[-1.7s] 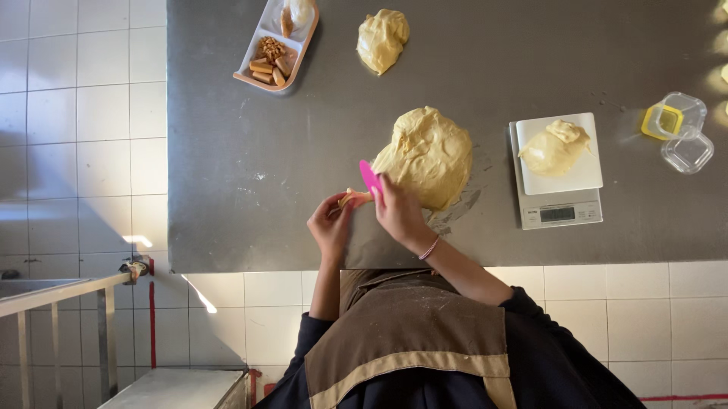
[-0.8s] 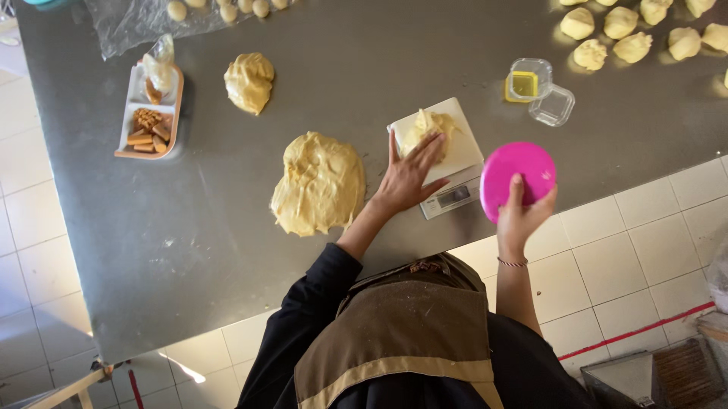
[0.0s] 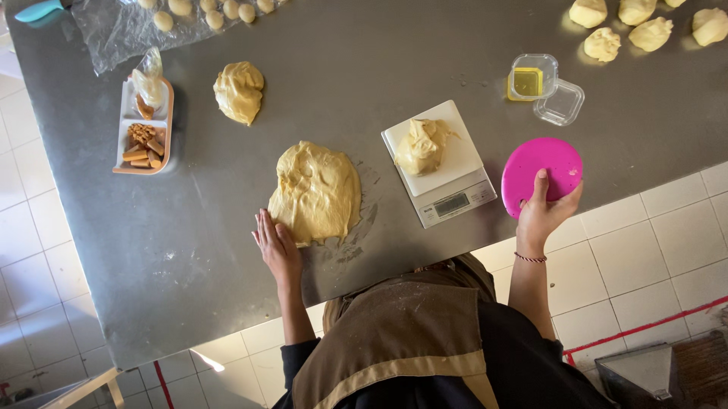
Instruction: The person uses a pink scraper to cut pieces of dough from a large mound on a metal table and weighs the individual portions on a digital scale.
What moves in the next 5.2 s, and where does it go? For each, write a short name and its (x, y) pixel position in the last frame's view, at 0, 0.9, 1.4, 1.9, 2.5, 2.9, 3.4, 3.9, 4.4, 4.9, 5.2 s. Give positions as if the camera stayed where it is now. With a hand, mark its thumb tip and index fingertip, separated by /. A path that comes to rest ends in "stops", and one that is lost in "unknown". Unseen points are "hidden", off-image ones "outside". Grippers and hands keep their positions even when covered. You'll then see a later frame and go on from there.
pink plastic dough scraper: (541, 177) (532, 174) (526, 173) (344, 232) (356, 228) (327, 236) (422, 192) (552, 166) (571, 154) stops
left hand: (276, 225)/(261, 211) (274, 223)/(270, 217) (277, 218)/(268, 216) (353, 239)/(337, 236) (347, 246)/(335, 243) (336, 254)/(333, 249) (355, 234)/(345, 205) (442, 162)/(429, 129) (310, 175)/(298, 165) (304, 181)/(294, 173) (305, 181)/(296, 173)
right hand: (543, 169)/(562, 164) (532, 166)/(548, 161) (523, 172)/(545, 163) (355, 226)/(353, 226) (352, 226)/(345, 209) (339, 237)/(335, 233) (423, 192)/(425, 178) (551, 159)/(573, 150) (571, 148)/(599, 140) stops

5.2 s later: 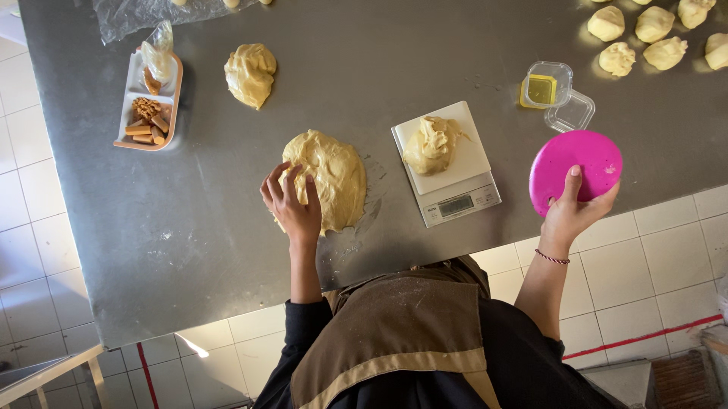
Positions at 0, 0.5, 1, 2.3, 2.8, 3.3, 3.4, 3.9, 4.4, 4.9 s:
pink plastic dough scraper: (576, 173) (542, 167) (450, 175) (416, 187) (566, 186) (565, 170) (563, 171) (564, 174) (566, 174) (530, 172)
left hand: (307, 176)/(299, 167) (326, 216)/(314, 219) (311, 231)/(296, 227) (338, 204)/(336, 202) (420, 162)/(408, 145) (320, 177)/(314, 172) (314, 179)/(309, 173) (312, 179)/(308, 174) (310, 185)/(306, 181) (397, 166)/(392, 152)
right hand: (576, 166)/(605, 161) (542, 162)/(568, 153) (446, 172)/(460, 155) (415, 188)/(422, 173) (566, 180)/(594, 175) (566, 167)/(597, 162) (564, 167)/(595, 162) (563, 170)/(592, 165) (566, 170)/(595, 165) (529, 168)/(555, 160)

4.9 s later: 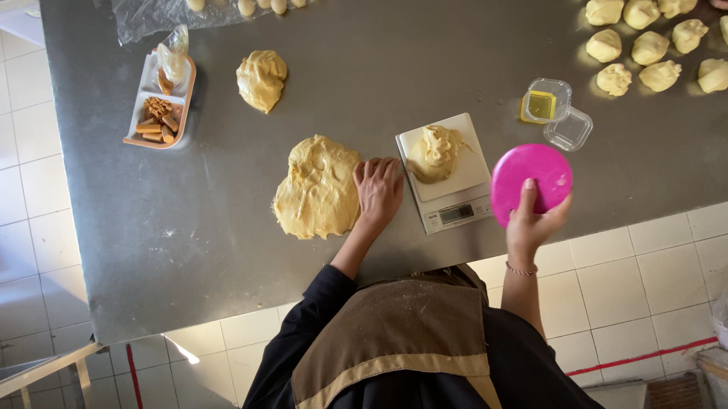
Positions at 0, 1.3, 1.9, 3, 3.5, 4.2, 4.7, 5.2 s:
pink plastic dough scraper: (531, 184) (414, 165) (501, 185) (557, 182) (478, 138) (540, 135) (558, 191) (489, 173)
lumpy dough portion: (435, 153) (435, 153) (435, 153) (435, 153) (436, 156) (364, 123) (310, 66) (316, 62)
left hand: (401, 174)/(397, 161) (398, 170)/(402, 167) (350, 213)/(347, 210) (377, 214)/(360, 194) (459, 186)/(429, 129) (338, 99)/(361, 95) (311, 51)/(294, 35) (291, 183)/(265, 170)
right hand: (530, 181)/(555, 173) (413, 172)/(419, 169) (497, 185)/(512, 178) (558, 180)/(584, 177) (475, 131)/(486, 120) (542, 127)/(566, 116) (565, 182)/(583, 178) (486, 171)/(500, 160)

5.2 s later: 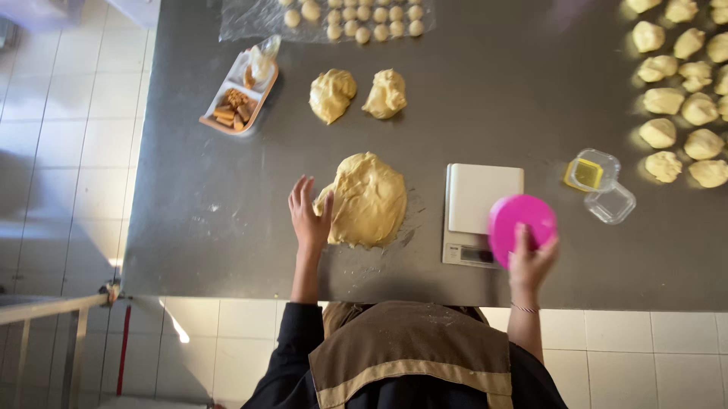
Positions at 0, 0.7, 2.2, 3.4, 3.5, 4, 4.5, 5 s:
pink plastic dough scraper: (522, 229) (400, 202) (388, 237) (415, 181) (425, 183) (436, 186) (448, 189) (451, 192)
large dough mound: (364, 201) (347, 207) (345, 193) stops
left hand: (335, 192)/(315, 175) (359, 264)/(348, 247) (377, 244)/(349, 221) (351, 248)/(345, 243) (346, 248)/(343, 247) (351, 245)/(346, 241) (327, 236)/(323, 240) (349, 244)/(345, 238)
right hand: (519, 227)/(534, 220) (390, 203)/(379, 190) (386, 233)/(385, 222) (409, 178)/(415, 170) (421, 180)/(427, 173) (433, 183)/(439, 175) (445, 186)/(453, 180) (447, 191)/(455, 183)

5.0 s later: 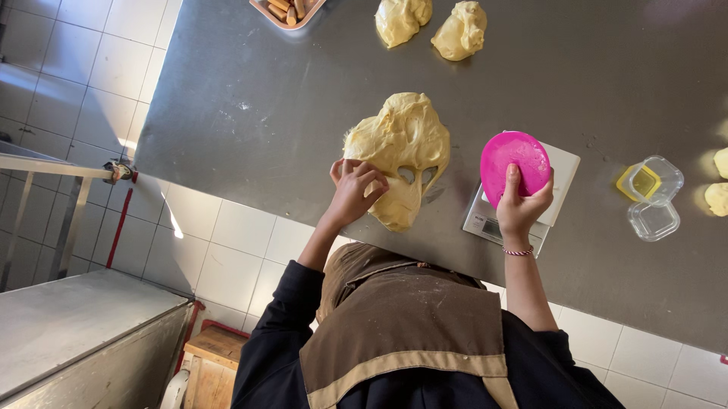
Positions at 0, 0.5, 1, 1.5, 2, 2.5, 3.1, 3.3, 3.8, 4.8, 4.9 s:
pink plastic dough scraper: (515, 168) (524, 170) (523, 176) (451, 193) (457, 196) (459, 196) (464, 196) (470, 197) (462, 179) (405, 189) (403, 177)
thin dough strand: hidden hidden hidden (349, 181) (347, 83) (325, 1) hidden hidden hidden hidden hidden
left hand: (386, 190)/(384, 183) (379, 181)/(378, 177) (360, 187)/(365, 189) (341, 172)/(347, 173) (340, 68)/(339, 65) outside (340, 202)/(331, 191) (351, 202)/(344, 190) (369, 188)/(356, 168) (384, 191)/(357, 176) (387, 193)/(358, 176)
right hand: (514, 165)/(523, 160) (521, 168)/(531, 164) (521, 171)/(532, 166) (463, 180)/(494, 159) (468, 183)/(500, 161) (472, 183)/(504, 161) (477, 180)/(501, 157) (483, 182)/(503, 158) (472, 175)/(479, 168) (404, 193)/(401, 183) (400, 179)/(397, 169)

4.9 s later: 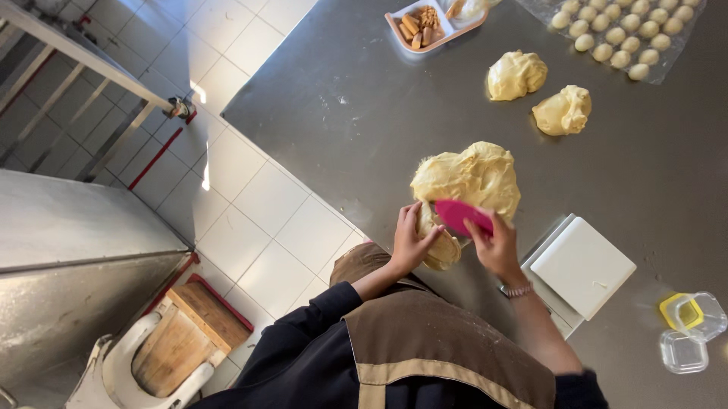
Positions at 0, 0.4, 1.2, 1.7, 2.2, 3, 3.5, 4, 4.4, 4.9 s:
pink plastic dough scraper: (464, 218) (423, 201) (486, 224) (455, 235) (500, 220) (643, 376) outside (643, 406) (631, 376) (630, 375)
rounded dough portion: (439, 242) (443, 238) (441, 248) (441, 251) (429, 189) (662, 279) (668, 305) stops
left hand: (442, 226)/(419, 199) (442, 231)/(428, 207) (437, 266)/(444, 239) (448, 275)/(440, 223) (414, 175)/(434, 167) (645, 302)/(716, 249) (632, 289)/(666, 221) (472, 191)/(458, 156) (452, 197)/(437, 172) (460, 229)/(450, 173)
right hand: (460, 218)/(461, 208) (437, 202)/(427, 196) (492, 229)/(494, 220) (452, 238)/(457, 224) (507, 216)/(507, 202) (661, 380)/(662, 369) outside outside/(663, 406) (645, 379)/(647, 373) (642, 380)/(644, 370)

